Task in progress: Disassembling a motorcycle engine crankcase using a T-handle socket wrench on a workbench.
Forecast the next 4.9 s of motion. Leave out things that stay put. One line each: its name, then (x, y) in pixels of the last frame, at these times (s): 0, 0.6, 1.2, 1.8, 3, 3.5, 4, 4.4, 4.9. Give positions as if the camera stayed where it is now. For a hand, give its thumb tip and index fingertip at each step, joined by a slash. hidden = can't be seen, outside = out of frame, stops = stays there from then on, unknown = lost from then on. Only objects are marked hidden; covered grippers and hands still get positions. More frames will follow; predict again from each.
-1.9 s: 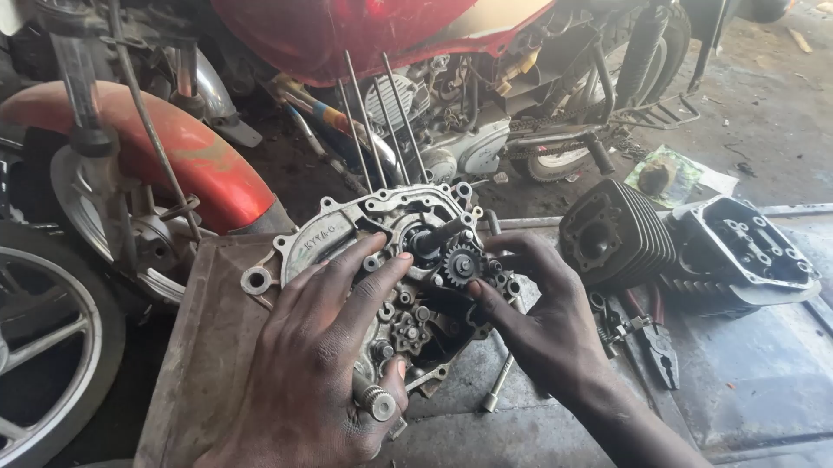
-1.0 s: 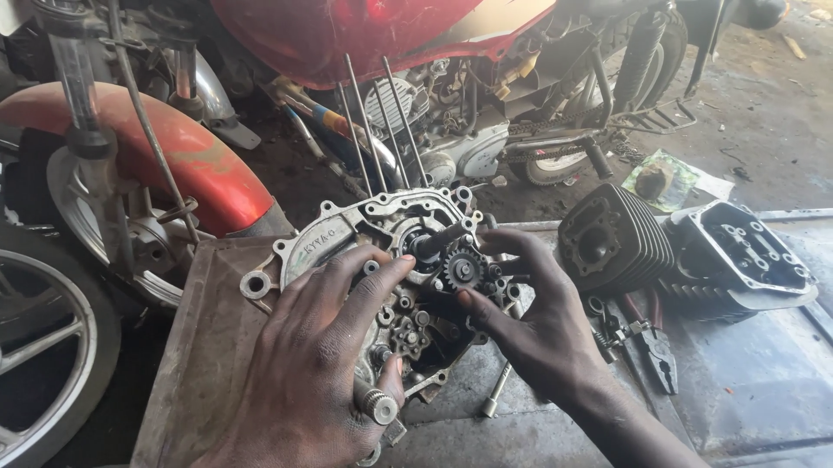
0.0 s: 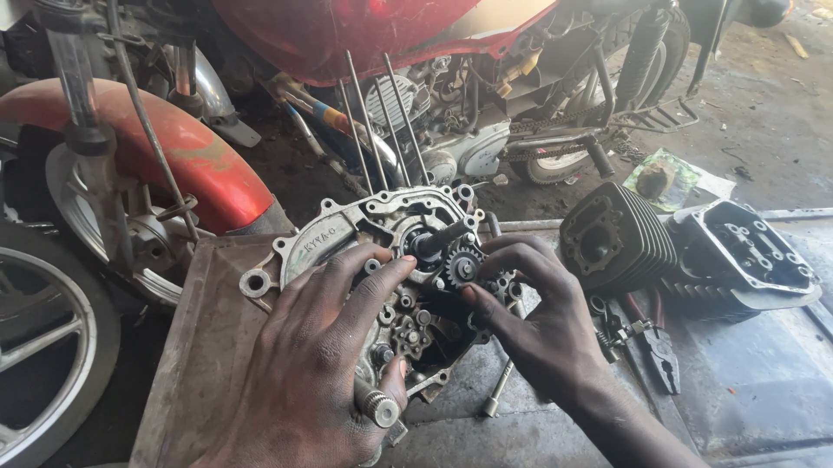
right hand: (463, 292)/(477, 283) (454, 292)/(477, 271) (458, 294)/(473, 264) (453, 292)/(469, 252) (454, 294)/(471, 250) (451, 294)/(472, 254) (453, 293)/(474, 255) (455, 292)/(481, 252) (451, 299)/(476, 249)

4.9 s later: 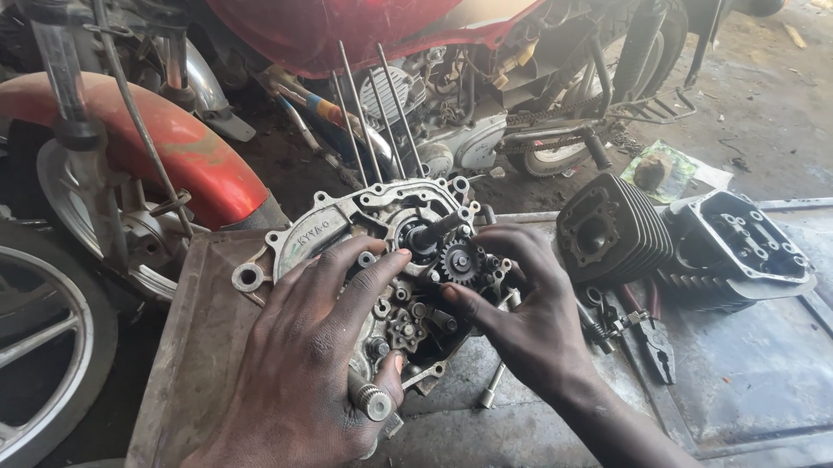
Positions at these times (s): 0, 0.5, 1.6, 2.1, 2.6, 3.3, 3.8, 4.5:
T-handle socket wrench: (509, 344) (509, 344) (509, 344) (509, 344) (511, 340) (536, 309) (509, 288) (449, 330)
left hand: (393, 367)/(403, 253) (390, 367)/(404, 257) (390, 361)/(406, 255) (394, 363)/(405, 252) (389, 362)/(405, 253) (389, 368)/(405, 259) (389, 359)/(407, 265) (411, 399)/(401, 238)
right hand: (445, 293)/(470, 242) (447, 292)/(466, 236) (458, 305)/(452, 286) (457, 288)/(458, 240) (507, 332)/(513, 340) (521, 308)/(541, 329) (502, 300)/(481, 294) (457, 335)/(427, 331)

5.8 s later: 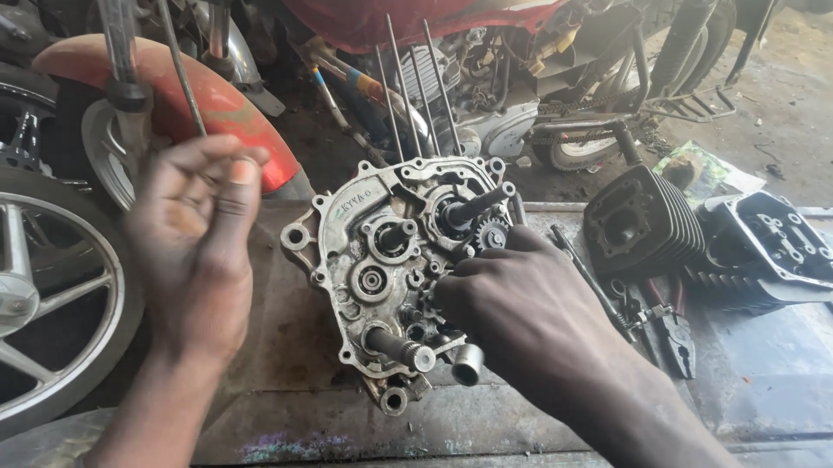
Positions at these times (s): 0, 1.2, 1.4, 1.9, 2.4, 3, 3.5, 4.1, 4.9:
aluminium engine crankcase: (411, 265) (413, 270) (416, 269) (411, 270) (407, 271) (407, 281) stops
T-handle socket wrench: (471, 309) (474, 296) (477, 293) (470, 299) (463, 301) (466, 312) (486, 309) (477, 314) (471, 306)
left hand: (249, 166)/(235, 150) (317, 191)/(282, 244) (322, 192)/(316, 238) (323, 202)/(347, 210) (317, 203)/(333, 233) (313, 211)/(329, 242) (311, 211)/(338, 229) (313, 212)/(322, 251) (315, 214)/(281, 264)
right hand: (426, 342)/(475, 339) (439, 311)/(468, 317) (456, 322)/(464, 315) (440, 324)/(455, 315) (415, 332)/(491, 327) (416, 334)/(453, 328) (459, 301)/(499, 351) (448, 282)/(477, 348) (447, 293)/(483, 336)

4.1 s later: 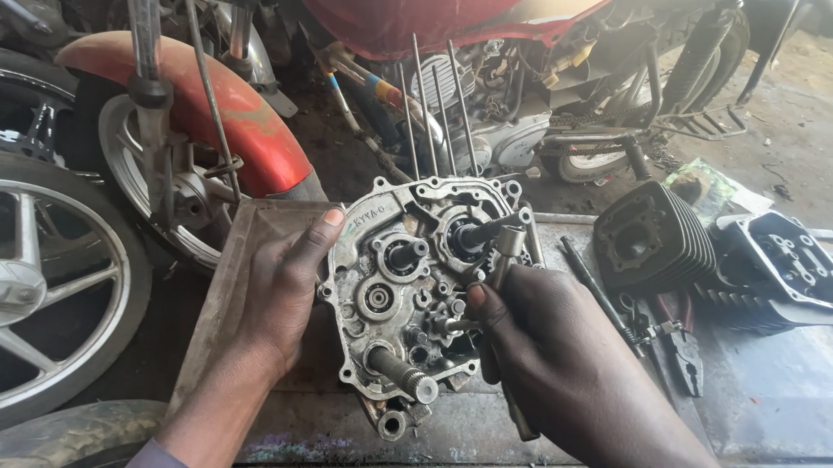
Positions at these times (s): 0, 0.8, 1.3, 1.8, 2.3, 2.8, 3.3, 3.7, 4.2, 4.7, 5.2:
T-handle socket wrench: (495, 320) (487, 311) (480, 312) (513, 311) (502, 323) (492, 314) (478, 315) (488, 312) (511, 309) (506, 319) (496, 321)
left hand: (333, 211)/(339, 250) (336, 213)/(300, 261) (347, 226)/(367, 223) (344, 224)/(364, 227) (348, 222)/(368, 224) (345, 222)/(362, 227) (348, 230)/(366, 228) (348, 226)/(353, 246) (345, 226)/(368, 231) (346, 227)/(358, 250) (345, 226)/(331, 210)
right hand: (467, 287)/(495, 354) (464, 298)/(498, 342) (542, 342)/(451, 313) (488, 308)/(536, 342) (473, 292)/(502, 374) (479, 292)/(476, 353) (461, 321)/(499, 354) (500, 306)/(470, 311) (495, 300)/(537, 336) (490, 271)/(482, 332) (497, 250)/(468, 315)

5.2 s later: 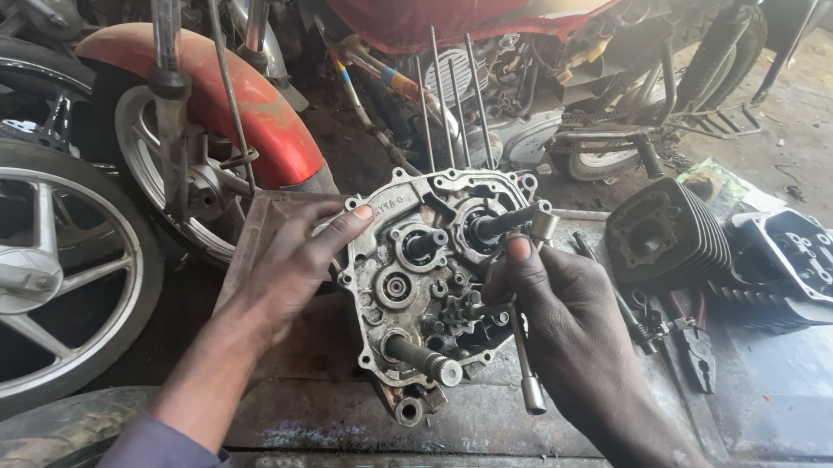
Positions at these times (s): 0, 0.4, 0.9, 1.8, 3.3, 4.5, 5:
aluminium engine crankcase: (437, 277) (436, 275) (436, 270) (435, 264) (439, 252) (425, 243) (419, 239)
T-handle socket wrench: (513, 309) (519, 306) (513, 308) (490, 339) (507, 313) (522, 304) (512, 294)
left hand: (364, 214)/(347, 200) (359, 198)/(366, 195) (369, 225)/(370, 205) (382, 216)/(353, 180) (392, 220)/(333, 197) (378, 214)/(331, 194) (375, 211)/(330, 190)
right hand: (515, 240)/(484, 304) (524, 235)/(488, 299) (515, 238)/(491, 303) (462, 311)/(453, 319) (462, 309)/(480, 328) (474, 279)/(471, 305) (458, 287)/(466, 320)

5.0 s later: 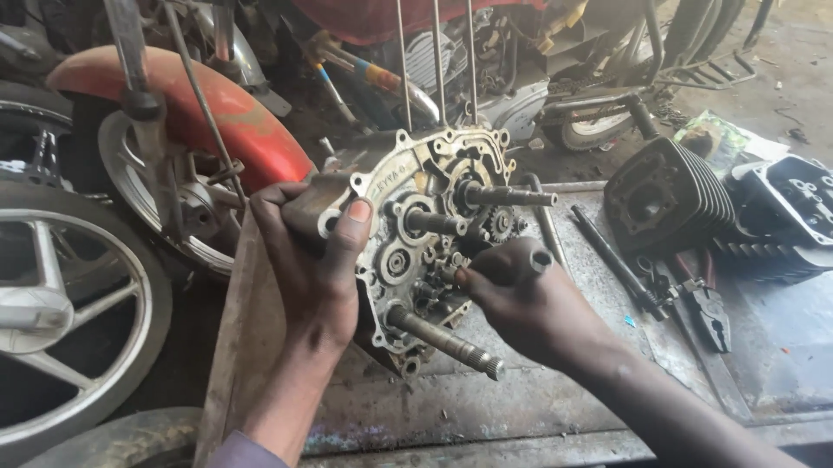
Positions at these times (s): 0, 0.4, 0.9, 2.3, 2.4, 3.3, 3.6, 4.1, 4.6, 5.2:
T-handle socket wrench: (510, 279) (510, 287) (498, 293) (514, 285) (511, 285) (504, 281) (500, 294) (507, 284) (494, 291) (511, 283)
left hand: (356, 216)/(310, 200) (353, 214)/(310, 205) (357, 213)/(311, 200) (274, 204)/(340, 173) (273, 206)/(348, 174) (288, 194)/(357, 175) (270, 196)/(351, 178) stops
right hand: (456, 279)/(467, 311) (457, 280)/(500, 319) (484, 308)/(492, 324) (468, 270)/(454, 289) (459, 270)/(460, 286) (457, 274)/(491, 313) (469, 308)/(471, 300) (475, 286)/(489, 295) (467, 301)/(480, 305) (492, 283)/(466, 274)

